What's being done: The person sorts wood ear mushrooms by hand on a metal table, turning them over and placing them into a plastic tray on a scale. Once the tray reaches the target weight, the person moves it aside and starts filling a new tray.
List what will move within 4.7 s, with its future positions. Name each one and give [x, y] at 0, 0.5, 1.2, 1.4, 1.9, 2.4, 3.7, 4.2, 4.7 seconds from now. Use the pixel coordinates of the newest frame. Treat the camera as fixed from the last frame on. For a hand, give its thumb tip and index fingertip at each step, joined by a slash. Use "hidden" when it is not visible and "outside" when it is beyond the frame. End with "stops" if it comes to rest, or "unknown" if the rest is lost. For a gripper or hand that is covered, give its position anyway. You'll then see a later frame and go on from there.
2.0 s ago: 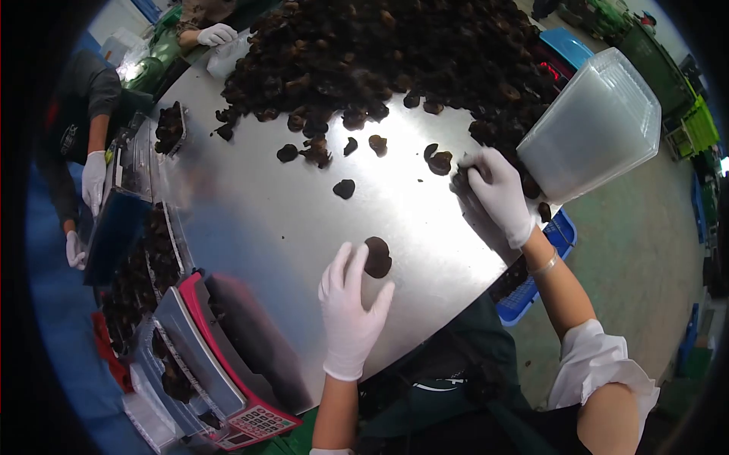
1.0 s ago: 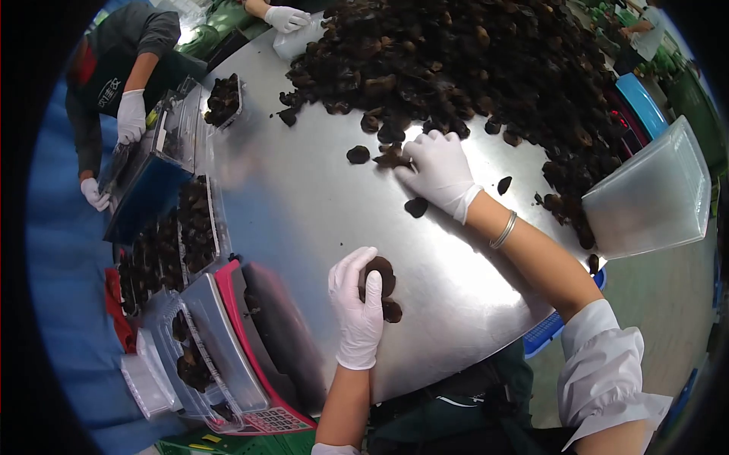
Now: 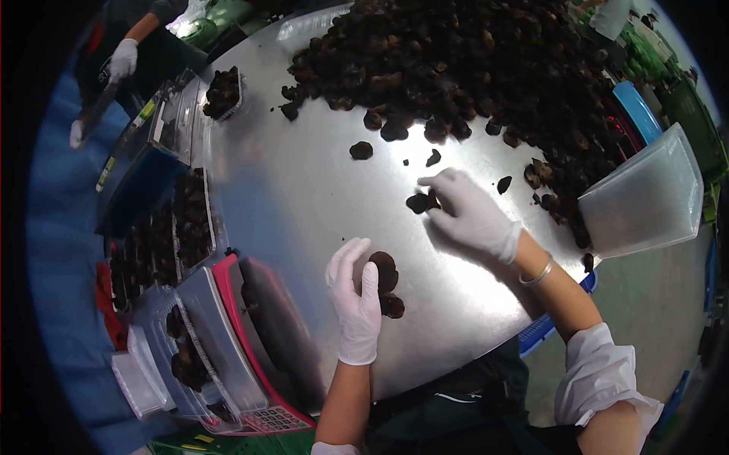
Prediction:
large lobed wood ear mushroom: hidden hidden hidden hidden [375, 197] [375, 197] [348, 261] [391, 308] [450, 312]
left hand: [374, 262]/[366, 244] [378, 265]/[365, 244] [409, 280]/[402, 255] [375, 276]/[373, 265] [345, 295]/[328, 274] [346, 292]/[330, 270] [337, 285]/[328, 266] [338, 285]/[329, 267] [330, 287]/[323, 270]
right hand: [436, 211]/[425, 190] [424, 172]/[443, 137] [382, 110]/[387, 84] [413, 128]/[408, 91] [436, 270]/[422, 240] [422, 197]/[420, 162] [363, 263]/[346, 243] [429, 305]/[388, 290] [481, 309]/[456, 293]

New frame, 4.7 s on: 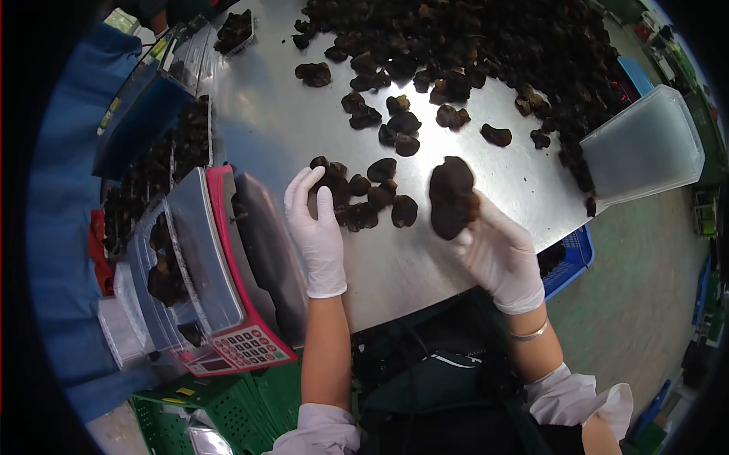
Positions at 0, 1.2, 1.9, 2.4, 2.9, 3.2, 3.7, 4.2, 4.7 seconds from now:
large lobed wood ear mushroom: [452, 198] [322, 185] [322, 185] [322, 185] [322, 185] [322, 185] hidden hidden hidden
left hand: [325, 190]/[320, 171] [311, 189]/[309, 166] [306, 191]/[306, 170] [294, 201]/[295, 174] [279, 206]/[279, 180] [286, 207]/[285, 182] [318, 192]/[312, 183] [433, 232]/[423, 212] [392, 205]/[402, 185]
right hand: [486, 207]/[458, 190] [413, 180]/[412, 172] [435, 164]/[428, 168] [362, 108]/[359, 106] [421, 135]/[403, 134] [408, 159]/[405, 149] [535, 215]/[536, 193] [433, 257]/[443, 205] [504, 264]/[497, 234]

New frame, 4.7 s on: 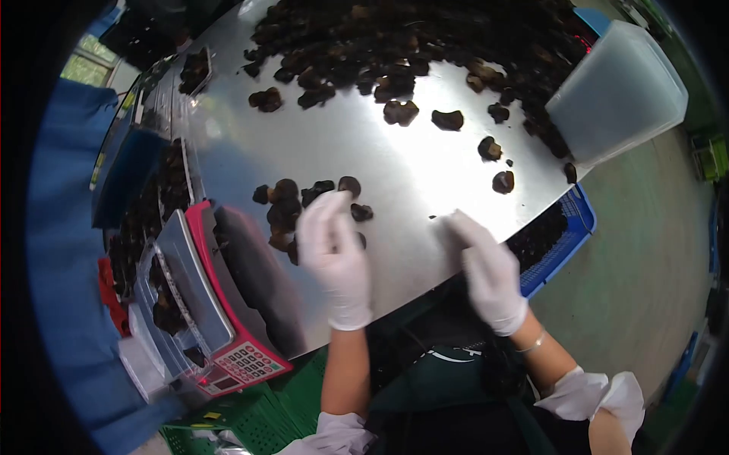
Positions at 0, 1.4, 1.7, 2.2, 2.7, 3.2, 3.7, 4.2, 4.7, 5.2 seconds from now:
large glossy wood ear mushroom: hidden hidden hidden hidden hidden hidden [412, 111] [393, 229] stops
left hand: [338, 215]/[344, 193] [297, 243]/[296, 224] [292, 243]/[293, 225] [294, 245]/[294, 229] [294, 245]/[295, 230] [291, 249]/[293, 239] [295, 247]/[297, 236] [289, 248]/[293, 236] stops
right hand: [469, 253]/[456, 223] [394, 81]/[400, 47] [403, 98]/[392, 78] [365, 217]/[342, 182] [332, 125]/[327, 98] [330, 45]/[340, 22] [380, 67]/[385, 40] [418, 130]/[412, 99] [371, 153]/[351, 127] [360, 182]/[331, 188]

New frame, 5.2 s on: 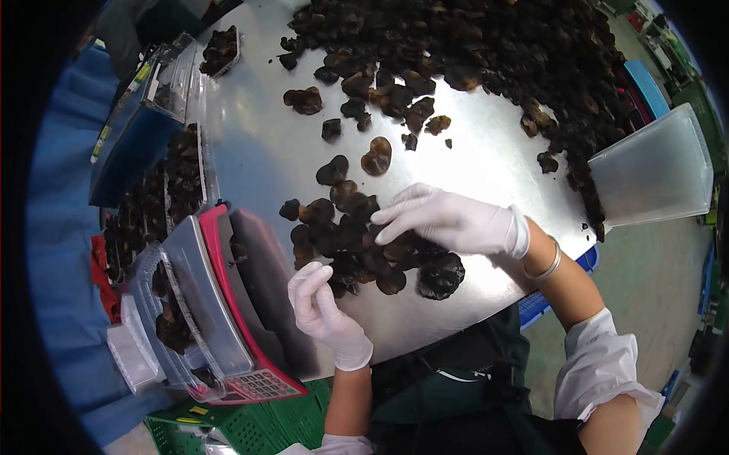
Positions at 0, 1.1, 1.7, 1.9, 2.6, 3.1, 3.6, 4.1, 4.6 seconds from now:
large glossy wood ear mushroom: [440, 274] [440, 274] [440, 274] [440, 274] [439, 283] [488, 292] [535, 290] [517, 293] [475, 302]
right hand: [418, 224]/[386, 227] [446, 114]/[448, 94] [551, 153]/[557, 146] [509, 188]/[508, 168] [455, 289]/[468, 277] [510, 286]/[507, 275] [537, 247]/[520, 278] [527, 264]/[509, 279] [497, 298]/[498, 278]

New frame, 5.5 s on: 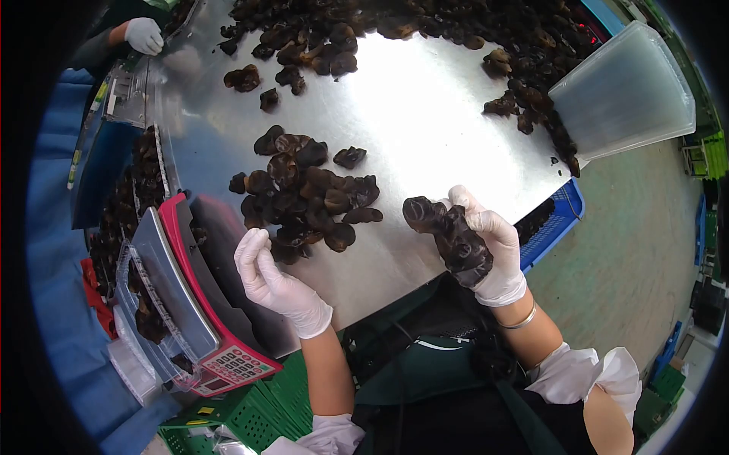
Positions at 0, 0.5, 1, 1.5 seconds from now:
large glossy wood ear mushroom: [458, 245] [370, 208] [312, 199] [316, 202]
right hand: [471, 215]/[457, 207] [381, 197]/[375, 179] [431, 109]/[430, 75] [266, 176]/[271, 154]

